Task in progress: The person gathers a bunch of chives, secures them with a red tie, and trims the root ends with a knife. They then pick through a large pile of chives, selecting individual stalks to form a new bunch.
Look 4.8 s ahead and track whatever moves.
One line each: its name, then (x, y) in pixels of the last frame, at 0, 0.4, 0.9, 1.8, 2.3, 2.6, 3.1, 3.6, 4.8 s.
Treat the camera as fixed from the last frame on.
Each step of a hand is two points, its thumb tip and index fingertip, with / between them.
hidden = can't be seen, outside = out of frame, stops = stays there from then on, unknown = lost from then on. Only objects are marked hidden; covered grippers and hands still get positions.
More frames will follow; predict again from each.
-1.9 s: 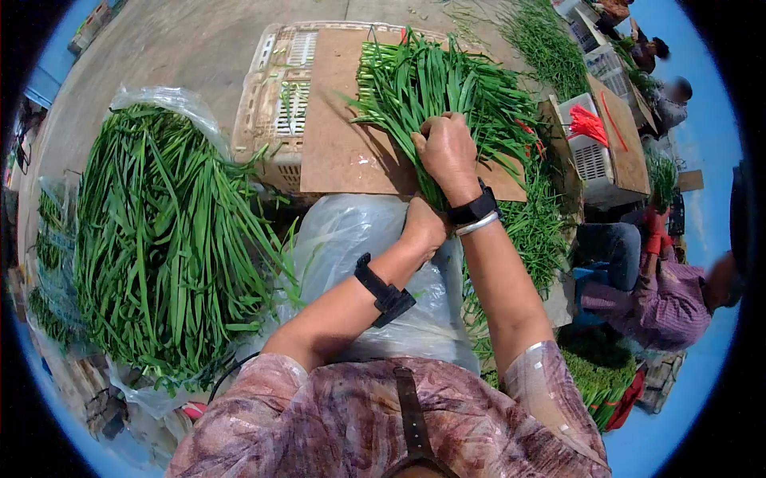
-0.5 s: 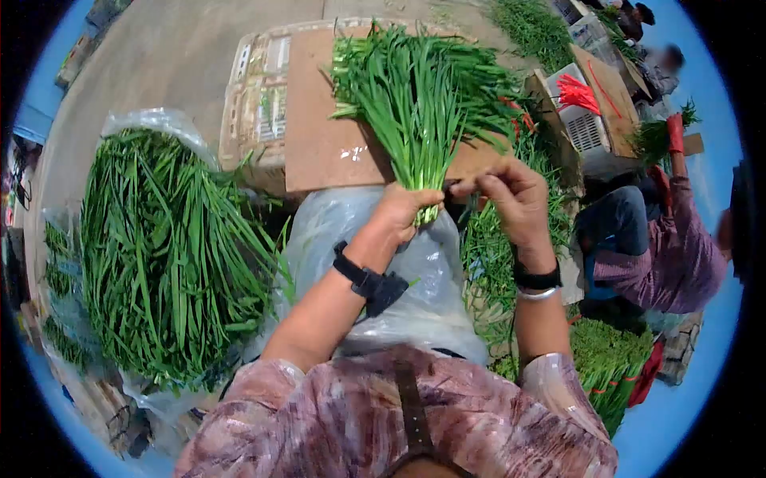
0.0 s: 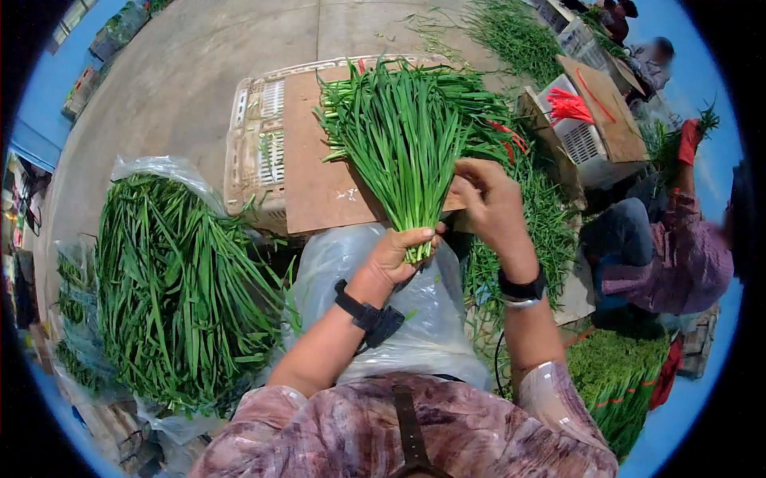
bunch of green chives: (405, 149) (402, 149) (395, 156) (394, 155) (391, 150) (398, 146) (409, 157) (456, 173) (463, 322)
left hand: (430, 232)/(437, 223) (414, 214)/(432, 211) (428, 234)/(431, 224) (431, 234)/(428, 224) (430, 230)/(431, 225) (426, 227)/(425, 217) (421, 236)/(432, 225) (426, 290)/(432, 252) (390, 372)/(400, 363)
right hand: (460, 182)/(463, 166) (398, 209)/(394, 187) (419, 158)/(423, 159) (410, 162)/(419, 164) (422, 164)/(428, 160) (402, 207)/(404, 198) (496, 205)/(499, 196) (482, 217)/(486, 196) (395, 421)/(382, 352)

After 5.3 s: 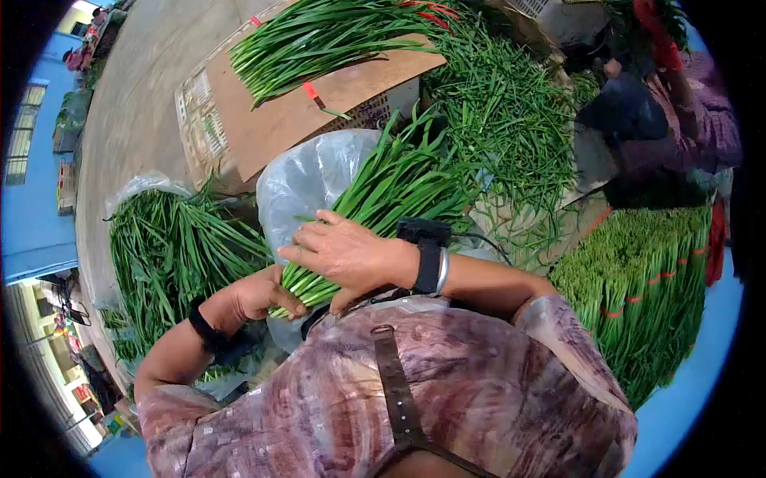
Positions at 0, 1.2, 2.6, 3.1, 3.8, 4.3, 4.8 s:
bunch of green chives: (381, 203) (365, 229) (354, 229) (356, 229) (357, 228) (366, 213) (354, 235)
left hand: (306, 314)/(314, 296) (288, 324)/(305, 302) (291, 325)/(300, 306) (292, 326)/(300, 310) (296, 322)/(299, 308) (291, 332)/(298, 312) (266, 335)/(271, 321)
right hand: (342, 306)/(285, 251) (560, 110)/(550, 98) (541, 143)/(545, 132) (446, 165)/(445, 177) (621, 130)/(614, 133) (292, 338)/(241, 288) (336, 297)/(278, 244)

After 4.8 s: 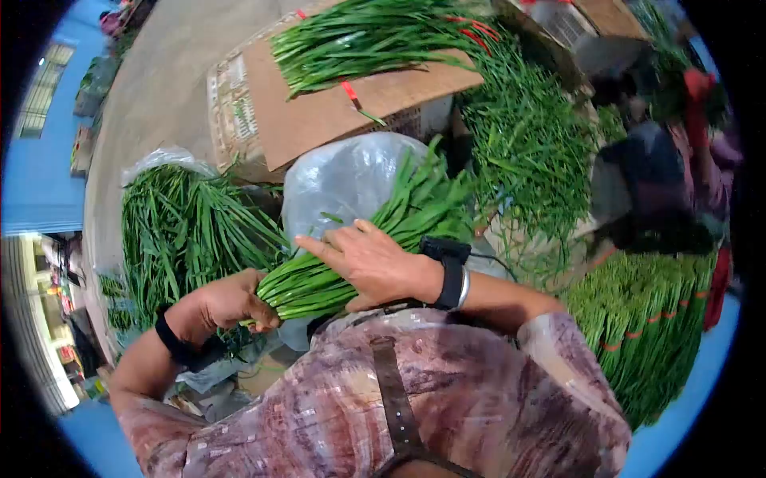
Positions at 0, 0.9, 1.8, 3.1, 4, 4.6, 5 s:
bunch of green chives: (381, 239) (320, 26) (343, 28) (345, 30) (346, 31) (335, 28) (339, 30)
left hand: (278, 327)/(284, 313) (273, 44)/(282, 27) (307, 57)/(314, 28) (309, 25)/(296, 6) (306, 12)/(305, 14) (275, 50)/(269, 43) (278, 48)/(279, 26)
right hand: (352, 298)/(304, 237) (341, 18)/(325, 12) (339, 28)/(330, 22) (346, 56)/(334, 5) (346, 57)/(335, 9) unknown

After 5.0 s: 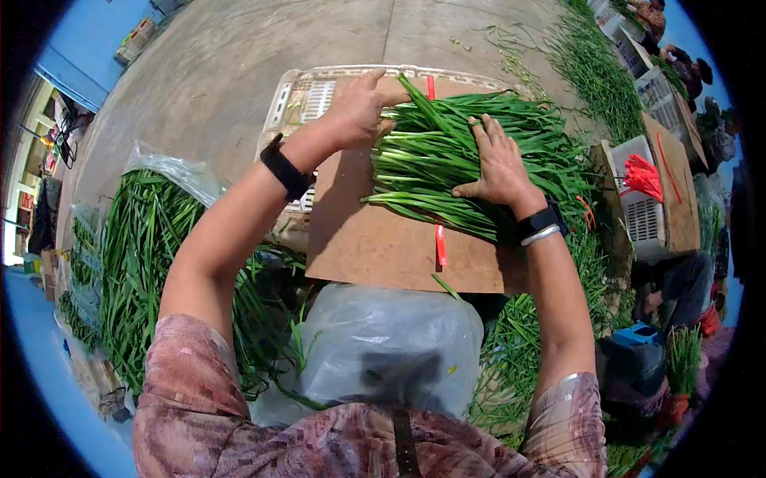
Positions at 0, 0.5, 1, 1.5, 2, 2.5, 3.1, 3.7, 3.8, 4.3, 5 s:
bunch of green chives: (473, 158) (473, 159) (475, 160) hidden hidden hidden (478, 163) (474, 158) (476, 158) (471, 164) (471, 182)
single chive leaf: (421, 102) (427, 96) (430, 96) (433, 96) (427, 97) (321, 28) hidden hidden hidden hidden hidden
left hand: (389, 128)/(407, 98) (408, 103)/(413, 94) (414, 101)/(418, 97) (413, 114)/(420, 105) (404, 106)/(411, 100) (289, 39)/(297, 34) (434, 198)/(460, 97) (408, 172)/(442, 110) (408, 173)/(440, 116) (408, 170)/(433, 102) (408, 173)/(428, 113)

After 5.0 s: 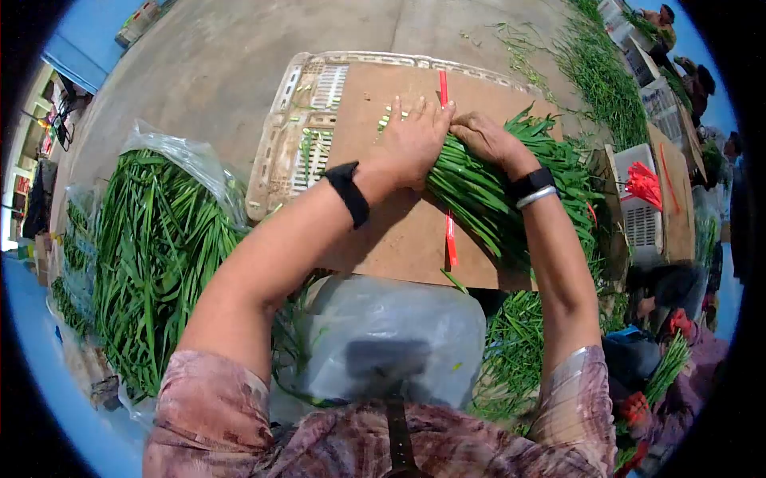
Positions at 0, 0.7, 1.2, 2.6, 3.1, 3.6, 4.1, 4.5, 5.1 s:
bunch of green chives: (485, 177) (490, 175) (489, 173) (498, 173) (502, 179) (489, 194) (461, 208) (459, 203) (461, 201)
red tie strip: (450, 235) (450, 233) (451, 237) (450, 232) (447, 229) (432, 185) (428, 200) (428, 199) (433, 185)
left hand: (421, 164)/(447, 105) (415, 176)/(435, 131) (425, 162)/(455, 104) (415, 176)/(422, 147) (425, 179)/(446, 131) (409, 205)/(428, 162) (417, 211)/(419, 201) (424, 178)/(407, 172) (433, 165)/(426, 178)
right hand: (450, 126)/(450, 127) (437, 97)/(450, 97) (451, 121)/(458, 129) (447, 142)/(446, 134) (454, 251)/(451, 234) (443, 193)/(442, 191) (426, 192)/(432, 185) (427, 193)/(434, 185) (436, 211)/(434, 202)

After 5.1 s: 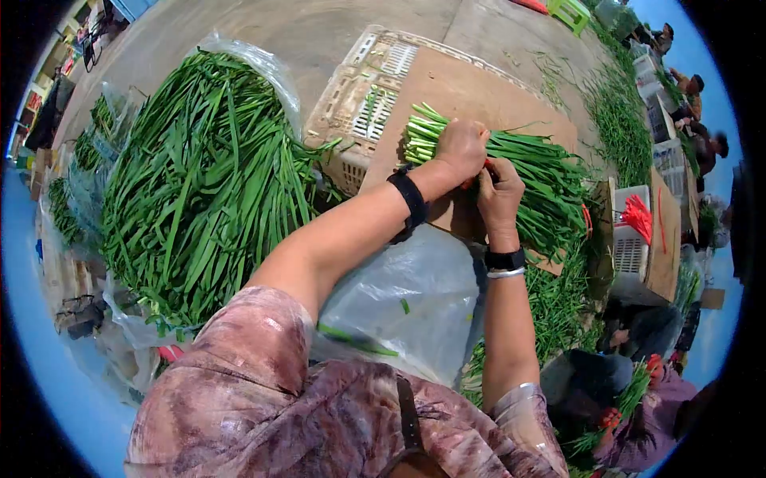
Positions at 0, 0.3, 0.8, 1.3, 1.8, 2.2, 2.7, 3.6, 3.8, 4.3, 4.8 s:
bunch of green chives: (503, 165) (502, 170) (508, 177) (512, 181) (523, 181) (531, 182) (527, 182) (525, 184) (522, 184) (527, 185) (520, 185)
red tie strip: (482, 149) (483, 158) (478, 161) (477, 168) (473, 157) (484, 138) hidden hidden hidden (476, 157) (479, 173)
left hand: (488, 133)/(479, 142) (486, 141)/(478, 149) (478, 136)/(481, 142) (485, 152)/(482, 151) (485, 147)/(477, 149) (483, 141)/(480, 147) (478, 140)/(476, 136) (473, 201)/(478, 195) (470, 196)/(472, 192) (475, 190)/(487, 187) (479, 160)/(493, 147)
right hand: (482, 168)/(483, 160) (482, 161)/(484, 154) (484, 156)/(484, 155) (485, 154)/(485, 153) (486, 159)/(496, 155) (485, 156)/(492, 151) (479, 170)/(484, 167) (484, 150)/(484, 149) (473, 144)/(474, 140) (481, 184)/(493, 178) (486, 186)/(490, 180)

